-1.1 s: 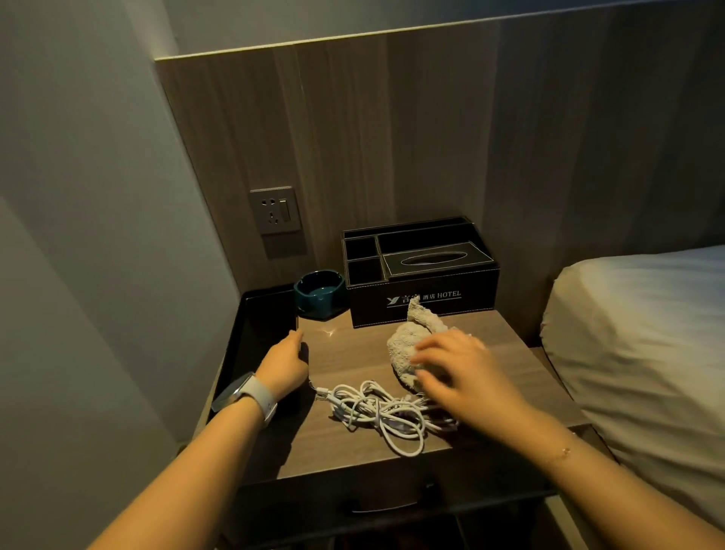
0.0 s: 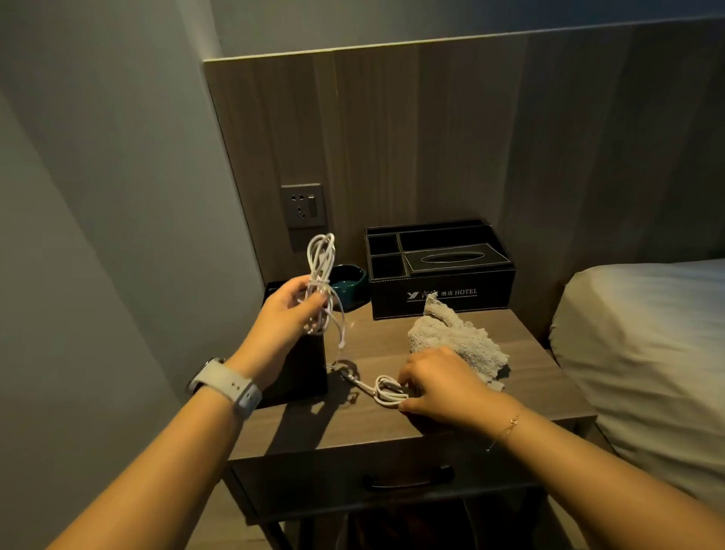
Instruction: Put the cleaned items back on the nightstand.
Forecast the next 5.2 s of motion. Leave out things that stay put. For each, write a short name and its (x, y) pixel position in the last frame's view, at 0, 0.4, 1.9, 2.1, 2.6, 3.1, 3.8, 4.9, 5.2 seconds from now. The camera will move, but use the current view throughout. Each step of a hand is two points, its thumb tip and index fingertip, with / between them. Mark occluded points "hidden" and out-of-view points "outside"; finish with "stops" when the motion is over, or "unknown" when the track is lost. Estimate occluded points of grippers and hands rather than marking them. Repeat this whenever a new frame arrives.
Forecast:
coiled white cable: (322, 286) (358, 208) (381, 231) (375, 191) (362, 151) (384, 228) hidden (381, 247) (381, 247)
coiled white cable: (387, 391) (446, 273) (456, 292) (454, 294) (450, 294) (438, 298) (387, 237) (401, 268) (401, 268)
left hand: (323, 290)/(332, 279) (358, 199)/(364, 215) (387, 223)/(382, 233) (375, 185)/(375, 186) (363, 146)/(362, 138) (384, 236)/(385, 232) (348, 283)/(352, 270) (347, 330)/(354, 317) (340, 407)/(350, 390)
right hand: (391, 398)/(399, 382) (438, 261)/(440, 259) (450, 282)/(460, 281) (450, 283)/(457, 285) (447, 283)/(454, 285) (433, 291)/(441, 290) (376, 228)/(388, 225) (400, 307)/(406, 299) (398, 400)/(389, 384)

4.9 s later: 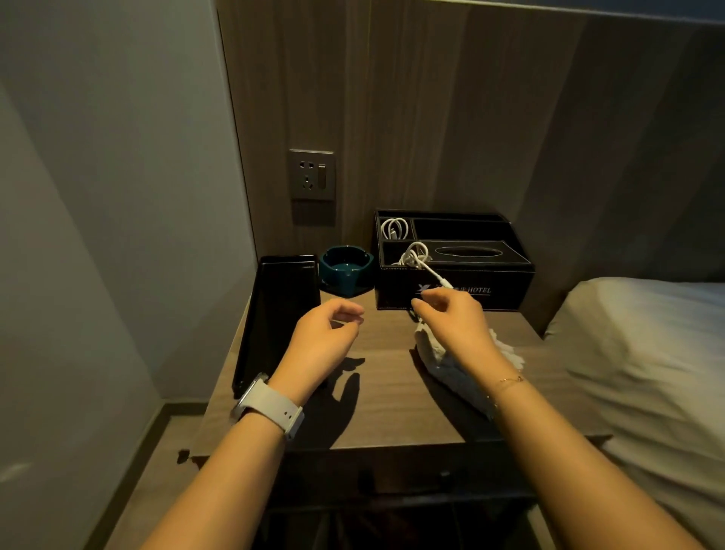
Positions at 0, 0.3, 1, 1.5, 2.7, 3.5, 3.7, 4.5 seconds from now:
grey cleaning cloth: (455, 369) (455, 369) (455, 369) (450, 345) (405, 516) hidden hidden hidden
nightstand drawer with black handle: (404, 479) (404, 479) (421, 541) outside outside (405, 468) stops
lined trash bin: hidden outside outside outside outside outside outside (398, 538)
left hand: (357, 319)/(366, 306) (348, 408)/(361, 389) (322, 544)/(333, 511) outside outside outside outside (346, 536)/(340, 518)
right hand: (415, 300)/(420, 291) (417, 406)/(407, 387) outside (440, 369)/(453, 335) outside outside outside (451, 515)/(447, 512)

